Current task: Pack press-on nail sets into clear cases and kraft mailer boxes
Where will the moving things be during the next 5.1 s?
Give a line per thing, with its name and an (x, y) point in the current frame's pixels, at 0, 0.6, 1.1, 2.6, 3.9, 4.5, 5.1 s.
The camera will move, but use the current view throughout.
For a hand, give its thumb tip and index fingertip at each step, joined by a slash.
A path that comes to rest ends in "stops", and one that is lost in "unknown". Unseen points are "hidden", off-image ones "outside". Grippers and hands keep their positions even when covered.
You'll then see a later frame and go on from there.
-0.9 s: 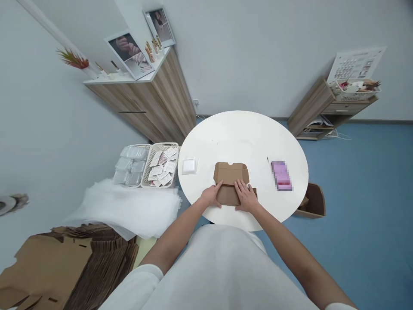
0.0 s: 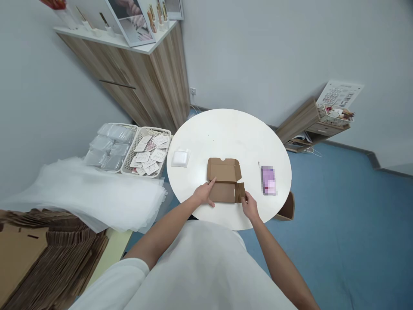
kraft mailer box: (224, 184) (225, 186) (226, 185) (232, 169) stops
white foam-wrapped case: (180, 158) (180, 158) (180, 158) (180, 158) (181, 157) (198, 164) (233, 176)
left hand: (215, 208)/(215, 179) (216, 209)/(216, 181) (211, 195)/(211, 188) (214, 191)/(211, 183) unknown
right hand: (244, 199)/(241, 192) (236, 196)/(238, 195) (237, 197)/(239, 196) (246, 191)/(246, 186) (186, 164)/(189, 159) (204, 171)/(207, 166) (237, 184)/(234, 179)

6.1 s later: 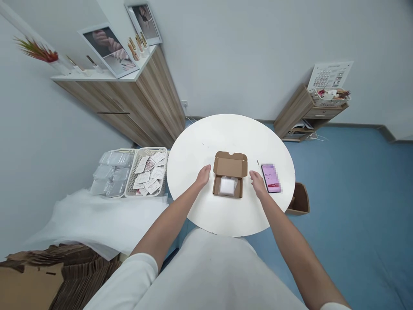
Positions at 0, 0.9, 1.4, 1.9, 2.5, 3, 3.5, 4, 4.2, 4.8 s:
kraft mailer box: (229, 177) (228, 179) (227, 188) (228, 192) (227, 193) (227, 193) (227, 191) (227, 185) stops
left hand: (210, 166)/(211, 167) (209, 175)/(216, 171) (206, 176)/(214, 179) (217, 193)/(212, 185) (215, 198)/(212, 189) (217, 207)/(217, 194) (219, 204)/(221, 192) (214, 187)/(215, 178) (213, 186)/(215, 178) (215, 190)/(216, 181)
right hand: (251, 173)/(250, 172) (247, 183)/(243, 171) (252, 183)/(244, 181) (242, 194)/(243, 190) (241, 200)/(243, 193) (238, 210)/(239, 196) (241, 200)/(237, 193) (242, 183)/(240, 182) (241, 182)/(241, 187) (241, 188)/(240, 181)

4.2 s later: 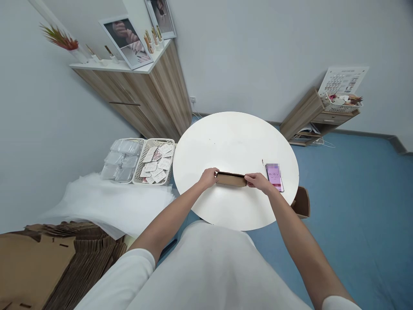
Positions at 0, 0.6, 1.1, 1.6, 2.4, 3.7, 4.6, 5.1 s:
kraft mailer box: (230, 179) (231, 180) (229, 181) (231, 184) (230, 192) (336, 210) hidden hidden
left hand: (217, 180)/(220, 173) (219, 184)/(220, 175) (219, 178)/(218, 177) (220, 189)/(218, 184) (221, 193)/(217, 185) (331, 210)/(319, 194) (298, 208)/(291, 199) (202, 230)/(200, 222)
right hand: (245, 178)/(245, 182) (245, 183)/(245, 177) (244, 181)/(244, 180) (244, 191)/(246, 188) (240, 198)/(243, 193) (349, 227)/(350, 222) (315, 215)/(307, 212) (221, 224)/(217, 218)

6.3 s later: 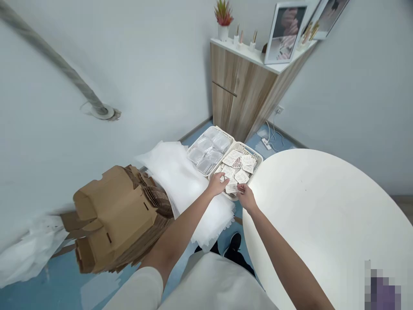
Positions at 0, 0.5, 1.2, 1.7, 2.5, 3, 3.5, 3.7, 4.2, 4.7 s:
press-on nail card: hidden (228, 177) (238, 186) (307, 265) (326, 281) (315, 276) (322, 289) (318, 292) (313, 270) (320, 277)
left hand: (227, 180)/(225, 174) (223, 181)/(224, 173) (235, 189)/(228, 176) (300, 267)/(293, 267) (321, 283)/(310, 271) (312, 276)/(302, 271) (318, 276)/(313, 270) (316, 279)/(306, 275) (306, 265)/(297, 263) (310, 290)/(306, 262)
right hand: (238, 194)/(237, 188) (230, 182)/(232, 176) (247, 189)/(248, 184) (324, 272)/(319, 260) (340, 297)/(324, 282) (328, 297)/(320, 277) (337, 299)/(320, 274) (332, 296)/(320, 269) (326, 298)/(328, 272) (321, 299)/(332, 274)

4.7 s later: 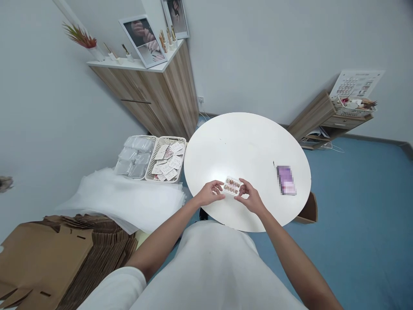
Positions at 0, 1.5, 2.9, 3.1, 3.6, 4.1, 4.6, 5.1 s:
press-on nail card: (232, 186) (202, 177) (199, 172) (198, 171) stops
left hand: (226, 197)/(225, 185) (197, 182)/(198, 171) (196, 179)/(193, 169) (196, 178)/(192, 167) (195, 178)/(192, 167) (193, 184)/(191, 173) (170, 215)/(170, 207) (132, 198)/(131, 192)
right hand: (236, 198)/(240, 179) (206, 183)/(206, 171) (201, 179)/(205, 169) (200, 176)/(204, 167) (201, 175)/(204, 167) (202, 180)/(203, 173) (190, 199)/(191, 195) (152, 187)/(152, 181)

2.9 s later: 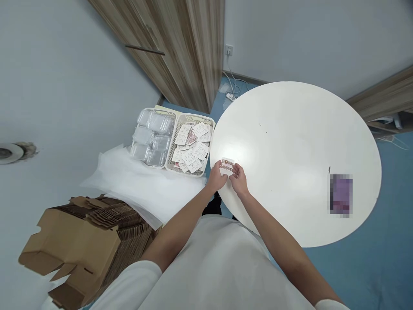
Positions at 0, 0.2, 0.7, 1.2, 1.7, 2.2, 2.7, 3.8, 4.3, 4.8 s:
clear plastic case: hidden hidden hidden hidden hidden hidden (141, 162) (143, 163) (188, 196) (265, 227)
left hand: (224, 176)/(221, 161) (223, 174)/(219, 159) (223, 175)/(220, 159) (222, 186)/(219, 170) (197, 223)/(196, 211) (154, 197)/(152, 189) (119, 160)/(127, 157) (126, 162)/(132, 159) (181, 202)/(180, 187) (257, 235)/(256, 222)
right hand: (231, 178)/(235, 164) (230, 174)/(235, 161) (232, 173)/(235, 162) (235, 183)/(235, 172) (221, 208)/(219, 200) (175, 188)/(175, 179) (150, 165)/(149, 155) (153, 170)/(153, 158) (197, 203)/(202, 188) (285, 234)/(288, 219)

